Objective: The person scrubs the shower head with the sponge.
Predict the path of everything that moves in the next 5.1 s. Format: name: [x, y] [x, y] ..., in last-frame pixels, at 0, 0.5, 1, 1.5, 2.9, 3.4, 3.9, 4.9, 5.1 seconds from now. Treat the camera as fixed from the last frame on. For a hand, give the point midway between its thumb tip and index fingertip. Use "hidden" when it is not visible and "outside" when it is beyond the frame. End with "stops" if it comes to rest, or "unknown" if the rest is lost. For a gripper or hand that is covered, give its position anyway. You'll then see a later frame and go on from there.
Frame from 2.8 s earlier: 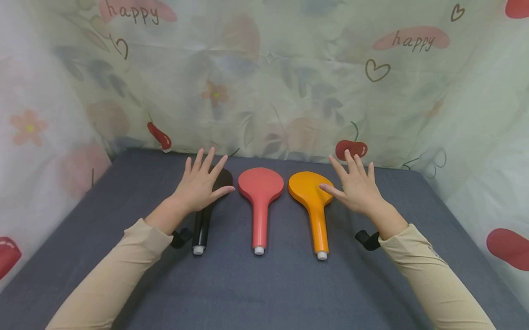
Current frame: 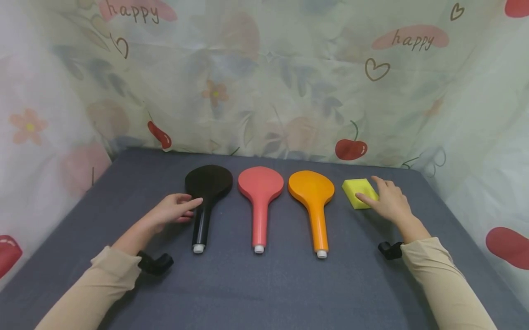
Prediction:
black shower head: [207, 196] [207, 196] [208, 194] [229, 186] [268, 192] stops
yellow sponge: [360, 192] [359, 192] [359, 192] [359, 190] [278, 184] [292, 175] [294, 175] [285, 181] [299, 168]
left hand: [200, 197] [205, 206] [209, 204] [227, 203] [263, 215] stops
right hand: [360, 184] [360, 187] [361, 193] [362, 192] [284, 196] [293, 190] [296, 188] [292, 190] [301, 180]

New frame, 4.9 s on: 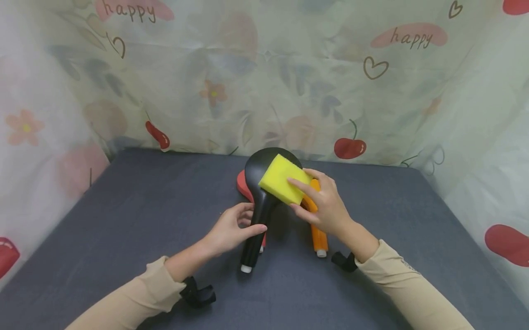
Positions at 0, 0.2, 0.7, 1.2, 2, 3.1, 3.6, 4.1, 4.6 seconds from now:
yellow sponge: [284, 181] [298, 168] [298, 164] [296, 158] [295, 153] [284, 170] [280, 181] [305, 165] [285, 186]
right hand: [291, 190] [300, 180] [302, 174] [301, 169] [295, 170] [285, 187] [285, 194] [306, 178] [293, 197]

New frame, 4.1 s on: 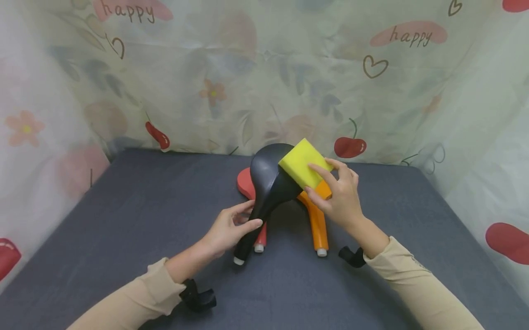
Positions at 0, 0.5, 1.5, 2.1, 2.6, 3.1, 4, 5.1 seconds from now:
yellow sponge: [305, 164] [285, 185] [288, 181] [284, 184] [308, 163] [309, 163] [320, 157] [325, 161]
right hand: [306, 178] [293, 197] [289, 192] [287, 194] [309, 173] [312, 170] [325, 160] [328, 161]

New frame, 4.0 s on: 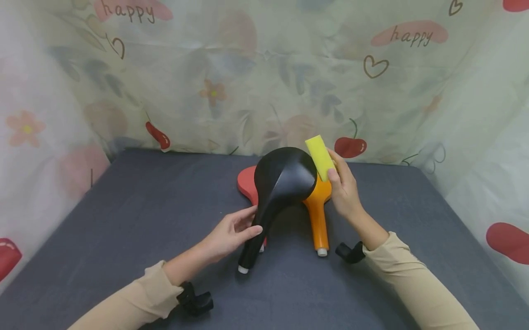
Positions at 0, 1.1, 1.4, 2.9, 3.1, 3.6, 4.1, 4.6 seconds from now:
yellow sponge: [320, 158] [326, 161] [322, 156] [307, 157] [295, 164] [287, 171] [282, 175] [273, 185]
right hand: [325, 160] [328, 161] [326, 158] [303, 164] [292, 173] [284, 182] [279, 187] [273, 195]

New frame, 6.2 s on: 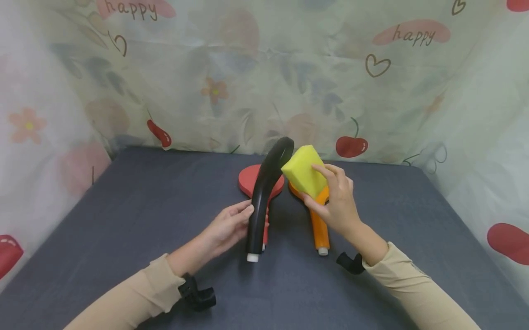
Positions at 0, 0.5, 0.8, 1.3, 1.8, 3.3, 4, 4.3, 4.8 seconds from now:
black shower head: [265, 182] [268, 185] [271, 188] [274, 195] [278, 196] [279, 199] [280, 201] stops
yellow sponge: [304, 171] [298, 172] [290, 173] [278, 182] [275, 183] [280, 179] [285, 175] [288, 170] [292, 168]
left hand: [258, 202] [267, 212] [272, 219] [272, 220] [271, 222] [272, 226] stops
right hand: [307, 182] [300, 182] [293, 184] [282, 192] [277, 194] [281, 188] [285, 183] [288, 179] [290, 177]

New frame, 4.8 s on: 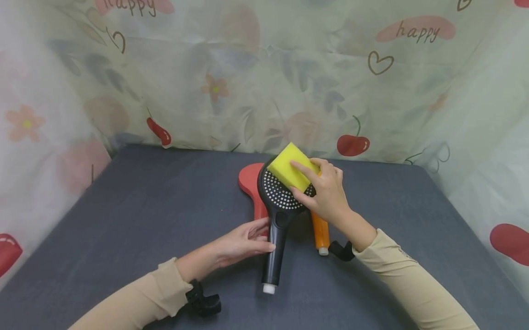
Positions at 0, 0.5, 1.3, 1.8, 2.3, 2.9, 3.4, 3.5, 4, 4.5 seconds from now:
black shower head: [283, 203] [284, 202] [284, 202] [281, 201] [276, 193] [273, 190] stops
yellow sponge: [293, 168] [284, 177] [291, 171] [301, 168] [294, 186] [302, 187] [292, 196] [290, 200] [289, 207] [288, 206]
left hand: [276, 228] [277, 228] [277, 228] [274, 228] [271, 220] [270, 216] [268, 211] [268, 211] [265, 203] [263, 193]
right hand: [291, 177] [285, 185] [290, 182] [298, 180] [295, 192] [300, 196] [292, 206] [291, 209] [289, 217] [290, 214]

